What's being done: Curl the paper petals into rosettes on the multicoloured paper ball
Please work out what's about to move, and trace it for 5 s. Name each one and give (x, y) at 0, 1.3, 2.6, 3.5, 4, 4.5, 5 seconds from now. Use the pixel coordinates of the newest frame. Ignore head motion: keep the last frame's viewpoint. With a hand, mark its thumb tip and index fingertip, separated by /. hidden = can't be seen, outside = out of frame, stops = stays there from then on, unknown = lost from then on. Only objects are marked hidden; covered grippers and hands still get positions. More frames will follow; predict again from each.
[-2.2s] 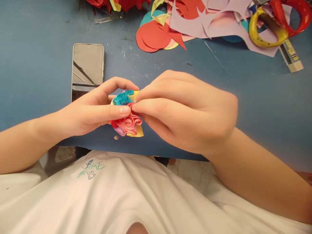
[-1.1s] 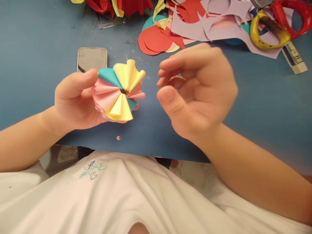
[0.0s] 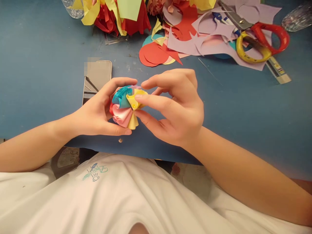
left hand: (132, 132)/(138, 85) (132, 121)/(133, 93) (132, 120)/(136, 97) (158, 129)/(157, 97) (129, 115)/(129, 108) (134, 117)/(125, 112) (130, 109)/(124, 111)
right hand: (140, 108)/(133, 102) (149, 108)/(134, 113) (134, 110)/(130, 119) (139, 101)/(134, 104) (135, 102)/(127, 105) (140, 103)/(127, 106) (139, 102)/(128, 109)

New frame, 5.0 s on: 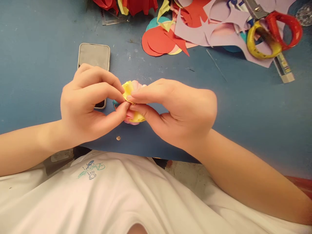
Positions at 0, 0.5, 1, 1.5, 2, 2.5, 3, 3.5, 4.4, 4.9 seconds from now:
left hand: (129, 104)/(123, 105) (135, 105)/(120, 106) (129, 104)/(118, 109) (138, 116)/(128, 102) (139, 109)/(127, 109) (136, 113)/(130, 112) (131, 114)/(133, 80) (138, 109)/(139, 86) (144, 110)/(146, 84) (139, 105)/(142, 83)
right hand: (141, 96)/(128, 104) (135, 100)/(121, 109) (139, 98)/(127, 100) (137, 102)/(126, 112) (137, 99)/(128, 105) (138, 99)/(129, 106) (138, 107)/(127, 118) (143, 102)/(134, 118) (140, 104)/(133, 121) (141, 103)/(136, 119)

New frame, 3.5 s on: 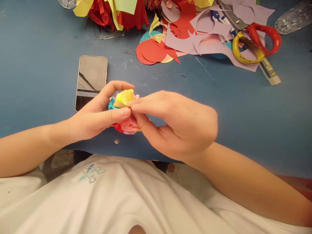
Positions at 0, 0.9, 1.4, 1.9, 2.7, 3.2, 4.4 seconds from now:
left hand: (133, 113)/(134, 92) (138, 115)/(141, 91) (134, 110)/(137, 90) (129, 118)/(141, 97) (133, 119)/(138, 96) (133, 130)/(129, 87) (124, 110)/(123, 117)
right hand: (138, 107)/(129, 122) (134, 109)/(128, 125) (136, 108)/(131, 123) (133, 111)/(134, 127) (138, 108)/(130, 113) (136, 108)/(131, 123) (133, 110)/(126, 114)

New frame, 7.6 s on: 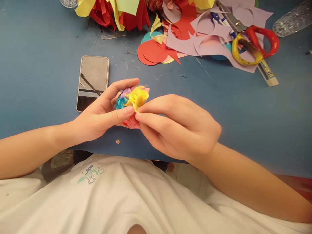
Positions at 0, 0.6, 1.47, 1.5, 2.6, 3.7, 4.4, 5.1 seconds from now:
multicoloured paper ball: (132, 107) (133, 108) (127, 104) (128, 104) (125, 105) (121, 103) (122, 99) (120, 98)
left hand: (138, 111)/(142, 84) (141, 114)/(145, 89) (133, 114)/(132, 77) (133, 114)/(133, 80) (120, 81)/(131, 97) (127, 78)/(129, 88) (110, 78)/(125, 78) (127, 108)/(122, 75)
right hand: (139, 115)/(135, 124) (142, 111)/(138, 123) (138, 114)/(133, 122) (137, 114)/(133, 123) (141, 125)/(137, 119) (139, 117)/(129, 112) (133, 124)/(135, 92) (131, 115)/(130, 98)

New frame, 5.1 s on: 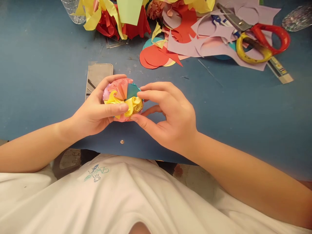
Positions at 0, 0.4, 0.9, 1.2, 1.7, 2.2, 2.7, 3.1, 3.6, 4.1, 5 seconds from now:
multicoloured paper ball: (123, 100) (126, 102) (130, 110) (132, 116) (133, 124) (132, 120) (131, 114) (131, 113) (134, 108) (133, 110) (132, 111)
left hand: (130, 109)/(126, 80) (133, 102)/(129, 85) (137, 107)/(136, 91) (131, 141)/(146, 99) (137, 146)/(151, 112) (141, 139)/(147, 108) (144, 128)/(135, 101) (140, 122)/(136, 96) (133, 114)/(130, 115) (140, 118)/(134, 115) (134, 114)/(132, 115)
right hand: (134, 116)/(133, 100) (134, 114)/(133, 110) (134, 116)/(133, 128) (145, 127)/(133, 134) (145, 125)/(153, 141) (138, 117)/(135, 129) (143, 109)/(134, 120) (140, 111)/(130, 121) (139, 103)/(133, 117) (142, 106)/(133, 115) (139, 106)/(136, 119)

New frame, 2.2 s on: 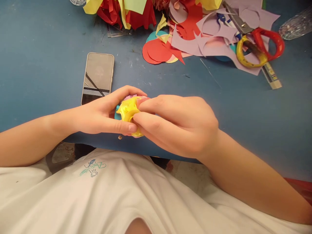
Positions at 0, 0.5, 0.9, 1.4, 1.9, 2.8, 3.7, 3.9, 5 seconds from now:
multicoloured paper ball: (133, 116) (132, 109) (131, 108) (134, 103) stops
left hand: (141, 135)/(148, 104) (145, 124)/(136, 96) (140, 118)/(137, 91) (132, 110)/(130, 111) (140, 113)/(134, 111) (133, 110)/(132, 110) (128, 106)/(139, 80) (133, 110)/(142, 88) (134, 125)/(152, 88)
right hand: (140, 113)/(135, 125) (144, 104)/(135, 115) (141, 106)/(131, 116) (141, 98)/(132, 113) (143, 101)/(134, 110) (140, 101)/(136, 115) (110, 116)/(116, 106) (116, 115)/(119, 106) (147, 100)/(140, 115)

